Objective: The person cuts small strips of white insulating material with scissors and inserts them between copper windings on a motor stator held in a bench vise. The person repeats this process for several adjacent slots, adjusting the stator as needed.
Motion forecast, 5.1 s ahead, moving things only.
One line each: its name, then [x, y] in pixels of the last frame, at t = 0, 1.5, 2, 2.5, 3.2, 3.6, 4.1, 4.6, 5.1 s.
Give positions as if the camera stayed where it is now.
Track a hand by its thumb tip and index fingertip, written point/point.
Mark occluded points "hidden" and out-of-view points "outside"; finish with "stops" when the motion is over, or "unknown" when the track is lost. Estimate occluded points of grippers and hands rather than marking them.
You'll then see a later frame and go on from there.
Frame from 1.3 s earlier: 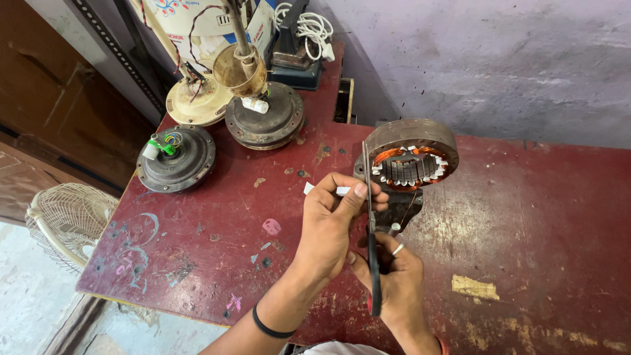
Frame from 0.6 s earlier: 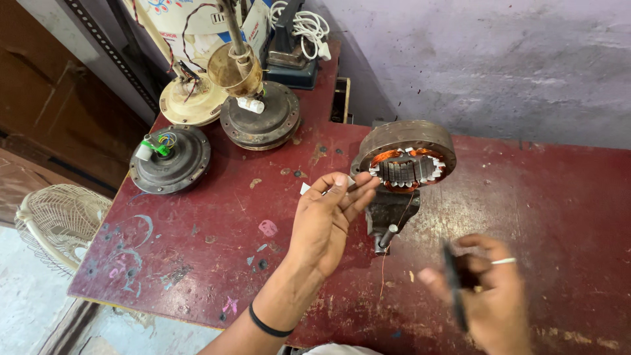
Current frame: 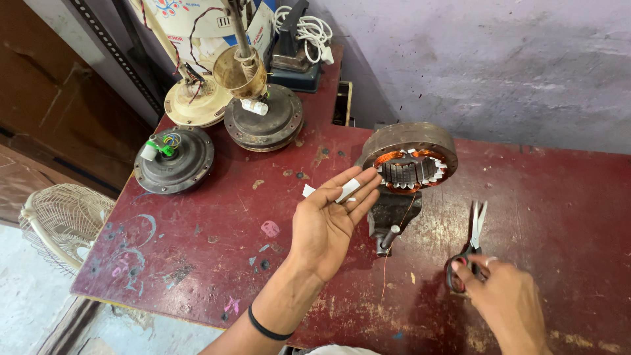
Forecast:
small white insulation strip: [351, 186] [394, 230] [419, 234] [441, 232] [421, 213] [398, 217] [393, 229] [416, 194] [417, 187]
small white insulation strip: [343, 195] [372, 226] [350, 233] [322, 243] stops
left hand: [336, 188]/[359, 167] [382, 227]/[390, 194] [402, 248]/[398, 227] outside/[505, 348] [414, 220]/[419, 204] [391, 221]/[395, 214] [388, 229]/[387, 227] [402, 202]/[366, 139] [412, 191]/[374, 144]
right hand: [459, 270]/[472, 265] [409, 259]/[422, 234] [430, 239]/[428, 233] [444, 239]/[446, 235] [428, 220]/[429, 214] [404, 226]/[407, 215] [396, 236]/[397, 227] [416, 201]/[424, 198] [416, 194]/[425, 193]

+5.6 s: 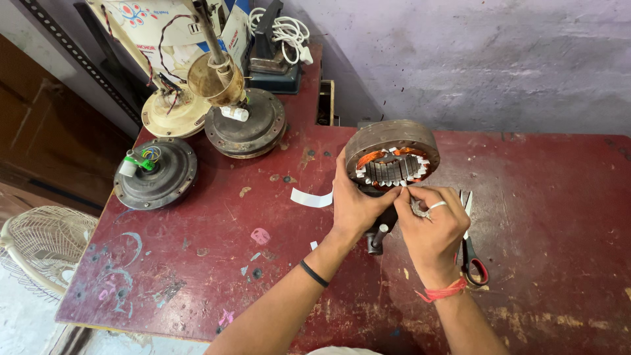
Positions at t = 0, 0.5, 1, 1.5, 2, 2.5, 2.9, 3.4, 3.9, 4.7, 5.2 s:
left hand: [402, 186]/[357, 141] [402, 187]/[358, 141] [403, 187]/[359, 142] [397, 188]/[360, 143] [401, 189]/[362, 146] [403, 190]/[363, 148] stops
right hand: [403, 191]/[412, 188] [404, 189]/[413, 191] [401, 190]/[409, 189] [397, 193]/[411, 183] [405, 189]/[410, 182] [404, 180]/[435, 182] [408, 185]/[427, 162] [406, 184]/[429, 164] [400, 181]/[416, 141] [404, 185]/[419, 143] [400, 186]/[408, 136]

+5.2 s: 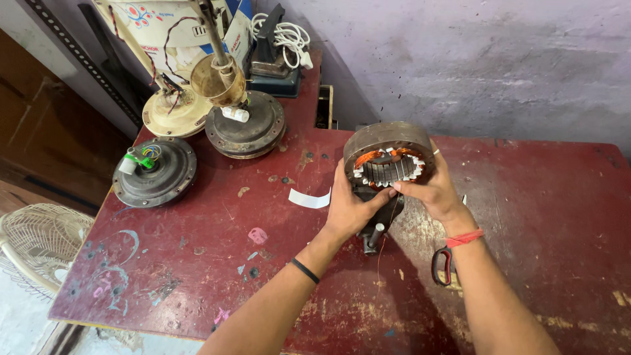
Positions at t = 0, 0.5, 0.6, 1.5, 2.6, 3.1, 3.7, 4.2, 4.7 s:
thin copper wire: [381, 247] [381, 247] [381, 247] [381, 247] [382, 239] [395, 233] [391, 266] [396, 276] [383, 191]
left hand: [393, 191]/[364, 151] [393, 186]/[361, 144] [393, 186]/[360, 143] [381, 190]/[364, 146] [378, 193]/[371, 151] [379, 192]/[371, 153] [352, 191]/[336, 156] [396, 264]/[403, 254] [359, 224]/[361, 201]
right hand: [396, 187]/[404, 138] [399, 184]/[399, 143] [399, 184]/[401, 140] [395, 186]/[396, 148] [393, 194]/[403, 184] [403, 253]/[399, 257] [393, 325]/[394, 330] [397, 330]/[402, 330] [419, 192]/[422, 186]

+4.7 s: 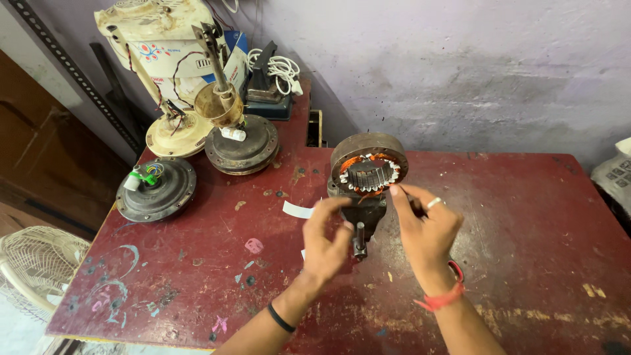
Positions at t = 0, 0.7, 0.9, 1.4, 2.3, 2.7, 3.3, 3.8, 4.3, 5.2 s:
thin copper wire: [370, 198] [376, 169] [376, 166] [372, 180] [357, 195] [358, 193] [353, 194] [348, 198] [347, 201] [355, 215]
left hand: [348, 222]/[348, 202] [347, 127]/[368, 154] [354, 126]/[370, 157] [336, 138]/[353, 150] [345, 201]/[354, 166] [356, 191]/[358, 168] [358, 196]/[356, 158] [325, 186]/[347, 168] [329, 193]/[348, 165] [360, 192]/[349, 157]
right hand: [395, 189]/[398, 185] [385, 168]/[390, 169] [384, 169]/[388, 171] [373, 181]/[378, 176] [360, 202]/[365, 193] [360, 202]/[364, 194] [359, 200]/[362, 191] [351, 207]/[353, 201] [349, 209]/[349, 204] [374, 193]/[414, 158]

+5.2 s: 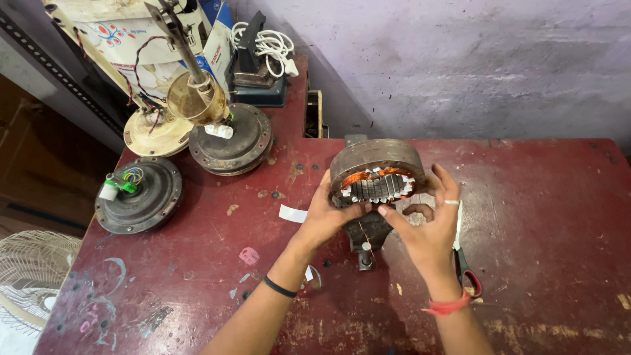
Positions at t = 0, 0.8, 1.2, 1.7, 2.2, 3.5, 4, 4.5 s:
thin copper wire: [364, 235] hidden hidden [356, 209] [357, 209] [352, 240] hidden hidden
left hand: [369, 208]/[355, 164] [370, 208]/[355, 166] [372, 211]/[360, 166] [359, 212]/[342, 219] [359, 214]/[354, 222] [350, 261]/[339, 262] [368, 199]/[351, 159] [366, 197]/[352, 171]
right hand: [387, 210]/[435, 168] [385, 204]/[399, 167] [384, 204]/[388, 171] [383, 205]/[384, 170] [372, 208]/[375, 173] [371, 208]/[372, 175] [372, 208]/[376, 167] [407, 150]/[390, 148]

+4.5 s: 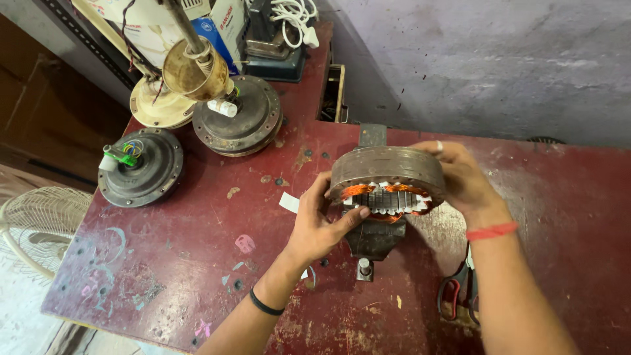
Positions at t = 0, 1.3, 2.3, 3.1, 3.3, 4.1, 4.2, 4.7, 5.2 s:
thin copper wire: hidden hidden [348, 254] [344, 255] [345, 257] [340, 263] [340, 265] hidden hidden
left hand: [364, 211]/[353, 177] [365, 228]/[342, 175] [336, 292]/[335, 283] [331, 301]/[338, 311] [330, 313]/[328, 323] [326, 308]/[330, 317] [331, 311]/[333, 310] [351, 228]/[322, 169] [371, 226]/[363, 178]
right hand: [423, 160]/[403, 153] [376, 177]/[351, 172] [364, 140]/[375, 161] [385, 147]/[367, 138] [387, 148]/[366, 139] [387, 150]/[367, 142] [386, 149]/[368, 142] [426, 229]/[438, 186] [388, 226]/[404, 186]

